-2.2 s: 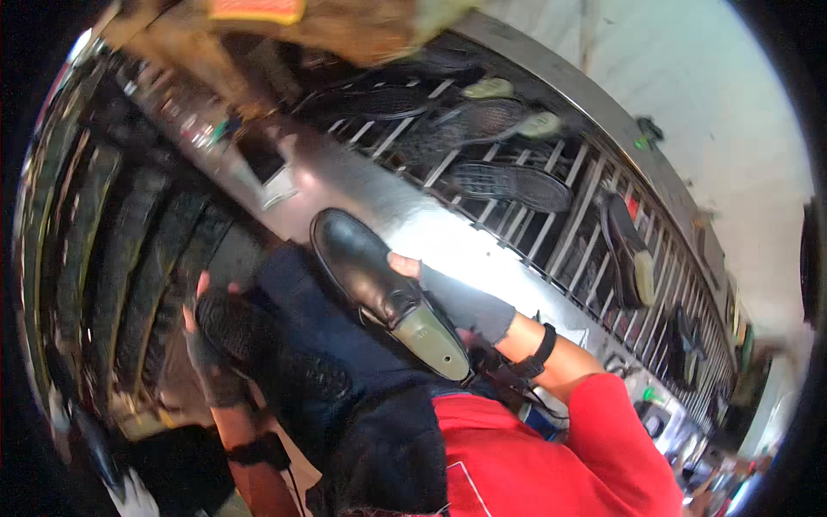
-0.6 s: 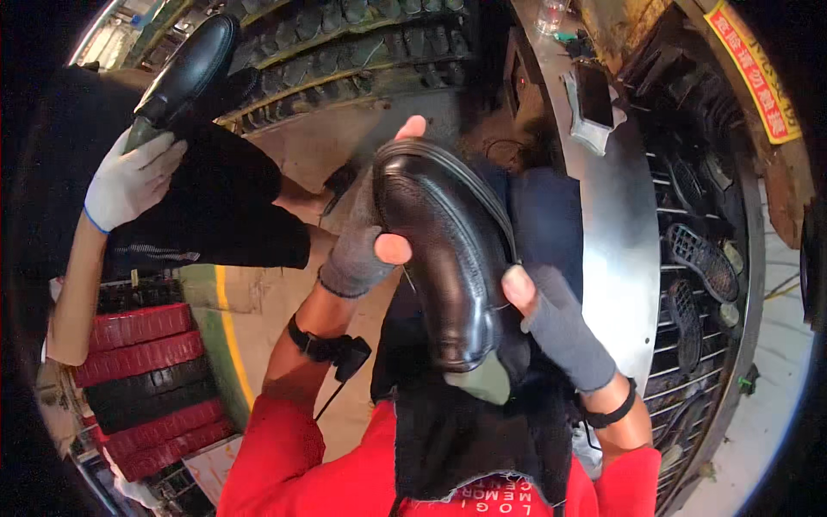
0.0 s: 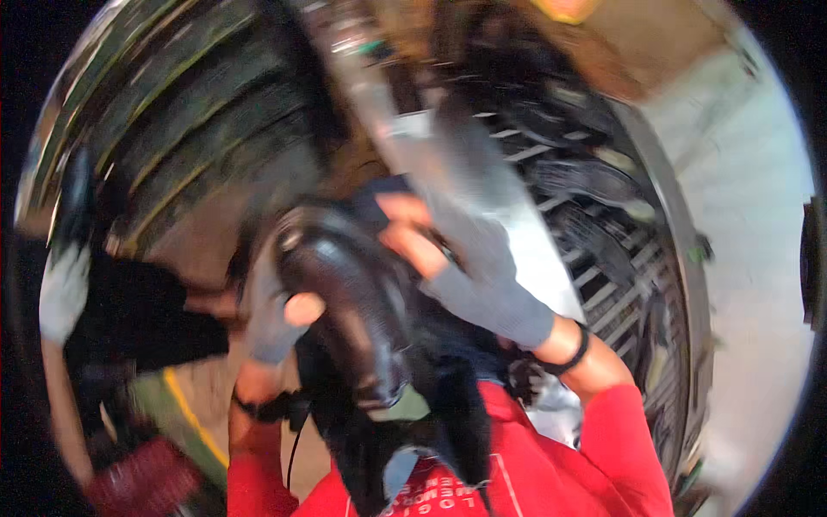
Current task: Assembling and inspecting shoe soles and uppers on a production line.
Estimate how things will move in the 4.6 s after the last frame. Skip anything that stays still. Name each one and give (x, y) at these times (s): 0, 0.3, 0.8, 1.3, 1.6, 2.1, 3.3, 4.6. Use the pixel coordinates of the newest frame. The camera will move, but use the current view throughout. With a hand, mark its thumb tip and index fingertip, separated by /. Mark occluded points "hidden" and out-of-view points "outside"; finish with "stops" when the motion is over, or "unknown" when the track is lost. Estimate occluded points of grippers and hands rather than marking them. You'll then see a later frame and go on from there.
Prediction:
black leather shoe upper on green last: (351, 310) (382, 302) (436, 275) (395, 248) (367, 303) (369, 290) (339, 237) hidden
black rubber sole: (368, 246) (362, 242) (394, 278) (345, 241) (361, 269) (365, 271) (341, 222) hidden
left hand: (317, 304)/(319, 226) (366, 283)/(305, 188) (433, 322)/(345, 227) (395, 316)/(360, 251) (344, 322)/(363, 309) (355, 257)/(337, 206) (341, 250)/(327, 196) (367, 239)/(380, 236)
right hand: (407, 253)/(396, 199) (357, 300)/(364, 170) (470, 306)/(464, 247) (412, 332)/(439, 235) (371, 241)/(374, 198) (370, 230)/(369, 207) (352, 232)/(344, 188) (581, 274)/(597, 231)

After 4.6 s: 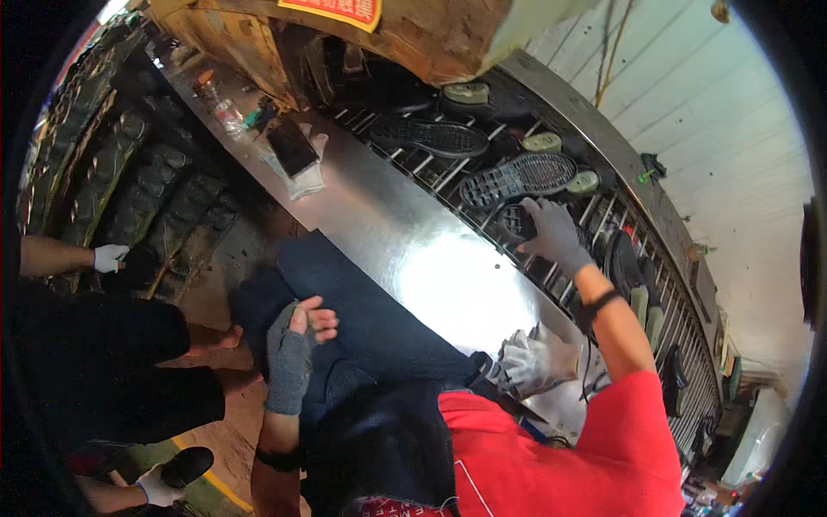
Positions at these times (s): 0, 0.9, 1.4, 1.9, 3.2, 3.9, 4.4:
black rubber sole: (519, 178) (327, 285) (333, 316) (322, 289) (243, 306) (254, 315) (293, 324)
black leather shoe upper on green last: (566, 189) (566, 189) (575, 205) (325, 330) (271, 363) (230, 380) (254, 389)
left hand: (296, 306)/(311, 296) (266, 311)/(324, 287) (318, 329)/(318, 315) (263, 280)/(275, 250) (205, 306)/(252, 261) (230, 394)/(195, 305) (248, 391)/(241, 314)
right hand: (520, 249)/(519, 201) (575, 213)/(574, 208) (596, 188)/(587, 184) (375, 369)/(359, 316) (335, 307)/(329, 318) (297, 350)/(317, 365) (336, 361)/(309, 335)

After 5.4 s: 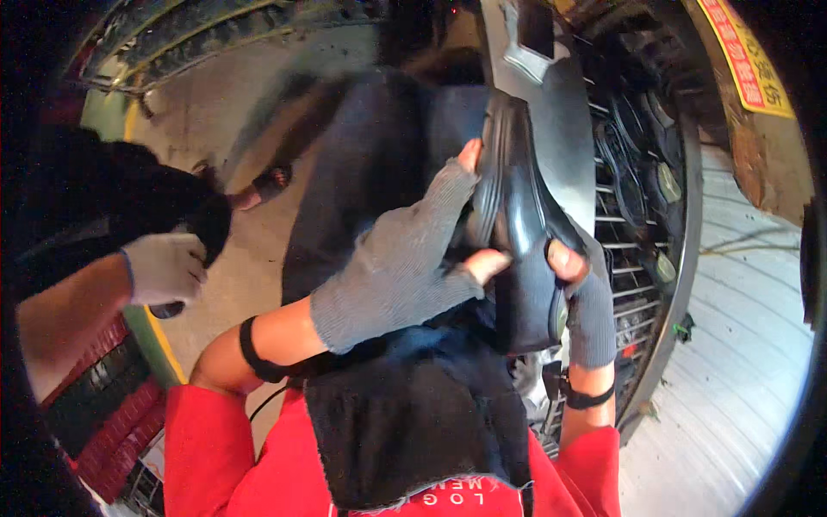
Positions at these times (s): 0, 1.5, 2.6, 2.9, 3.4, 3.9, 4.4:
black rubber sole: (488, 207) (439, 192) (440, 211) (434, 205) (430, 202) (430, 199) (445, 183)
black leather shoe upper on green last: (530, 239) (488, 227) (496, 244) (492, 239) (489, 235) (488, 233) (490, 217)
left hand: (489, 269)/(464, 145) (435, 267)/(413, 158) (421, 262)/(444, 216) (414, 257)/(436, 208) (414, 261)/(414, 231) (415, 264)/(414, 231) (416, 251)/(390, 217)
right hand: (549, 243)/(534, 206) (523, 250)/(531, 204) (536, 232)/(511, 211) (524, 234)/(508, 211) (530, 226)/(501, 206) (524, 227)/(499, 201) (535, 220)/(493, 197)

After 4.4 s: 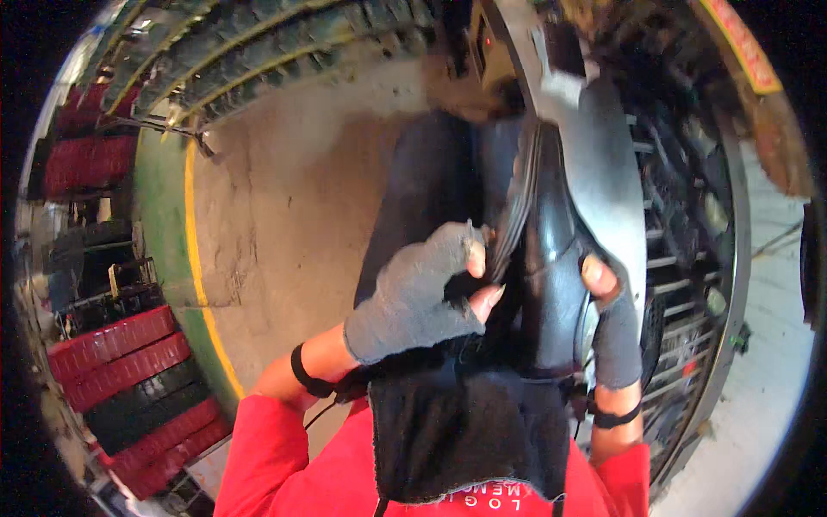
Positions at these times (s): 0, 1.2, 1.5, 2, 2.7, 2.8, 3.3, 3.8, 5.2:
black rubber sole: (512, 233) (515, 226) (476, 224) (389, 161) (455, 177) (461, 185) (481, 185) (479, 180) (453, 192)
black leather shoe upper on green last: (553, 265) (560, 311) (558, 288) (368, 196) (453, 228) (470, 240) (475, 287) (466, 291) (462, 246)
glue squeeze bottle with green nozzle: hidden hidden hidden (596, 501) (584, 490) (617, 445) (655, 271) (511, 394) (567, 506)
left hand: (489, 300)/(467, 272) (488, 306)/(473, 288) (487, 271)/(465, 209) (337, 142)/(352, 140) (437, 168)/(424, 130) (450, 166)/(440, 129) (451, 227)/(472, 176) (453, 202)/(479, 171) (417, 132)/(443, 144)
right hand: (592, 268)/(555, 244) (594, 291)/(542, 244) (570, 298)/(551, 234) (656, 405)/(662, 400) (585, 471)/(572, 485) (625, 432)/(601, 445) (696, 168)/(624, 114) (677, 196)/(629, 121) (572, 469)/(578, 464)

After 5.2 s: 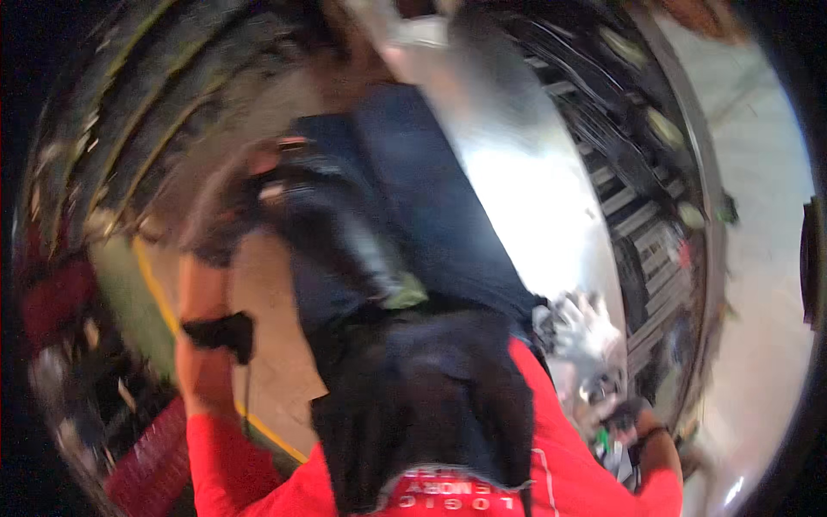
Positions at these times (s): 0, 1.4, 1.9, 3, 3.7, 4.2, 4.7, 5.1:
black rubber sole: (317, 187) (331, 187) (481, 109) stops
black leather shoe upper on green last: (342, 235) (590, 213) (556, 198) stops
black rubber sole: (640, 274) (640, 274) (640, 274) (396, 179) (396, 201) (355, 240) (349, 210) (296, 128)
black leather shoe upper on green last: (672, 209) (672, 209) (672, 209) (675, 222) (608, 187) (412, 211) (485, 181) (408, 212)
left hand: (252, 155)/(292, 148) (274, 145)/(277, 123) (418, 63)/(410, 44) (333, 167)/(388, 157) (374, 179)/(335, 121) (354, 123)/(358, 95) (285, 119)/(355, 104) (245, 115)/(326, 70)
right hand: (599, 395)/(604, 388) (601, 124)/(580, 131) (620, 236)/(640, 209) (704, 223)/(688, 212) (613, 257)/(598, 196) (459, 199)/(401, 218) (540, 157)/(464, 171) (454, 181)/(411, 196)

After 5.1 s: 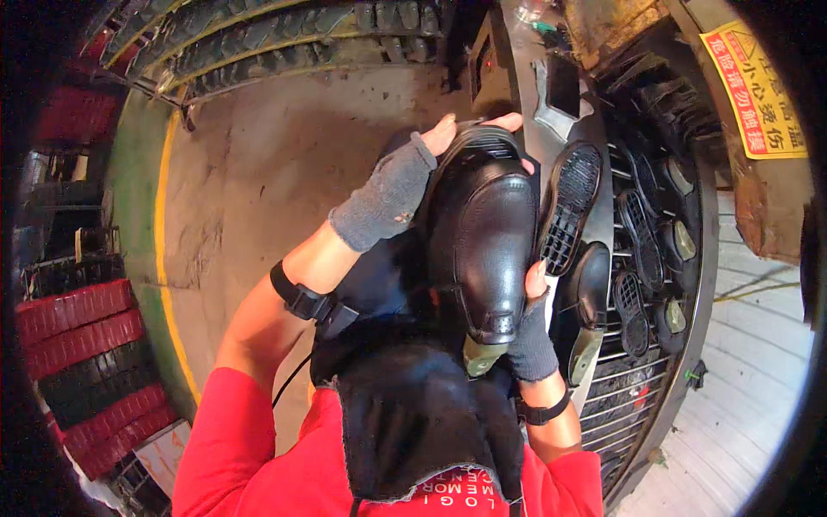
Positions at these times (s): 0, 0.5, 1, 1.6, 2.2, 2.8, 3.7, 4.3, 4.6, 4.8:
black rubber sole: (476, 145) (486, 152) (441, 185) (542, 197) (468, 197) (492, 183) (423, 251) stops
black leather shoe upper on green last: (488, 258) (487, 255) (395, 251) (496, 295) (521, 237) (533, 229) hidden hidden hidden hidden
black rubber sole: hidden hidden hidden hidden hidden hidden (520, 209) (395, 112) (392, 98) (404, 94)
left hand: (452, 103)/(511, 116) (467, 126)/(534, 143) (361, 239)/(386, 102) (494, 299)/(521, 198) (516, 258)/(466, 154) (483, 266)/(479, 182) (516, 301)/(526, 182) (389, 207)/(402, 99) (384, 202)/(394, 110) (387, 197)/(403, 111)
right hand: (539, 256)/(484, 245) (539, 256)/(482, 249) (457, 255)/(462, 301) (589, 249)/(605, 183) (510, 313)/(544, 248) (514, 306)/(569, 233) (531, 215)/(554, 180) (454, 81)/(442, 12) (439, 98)/(433, 78) (435, 76)/(432, 59)

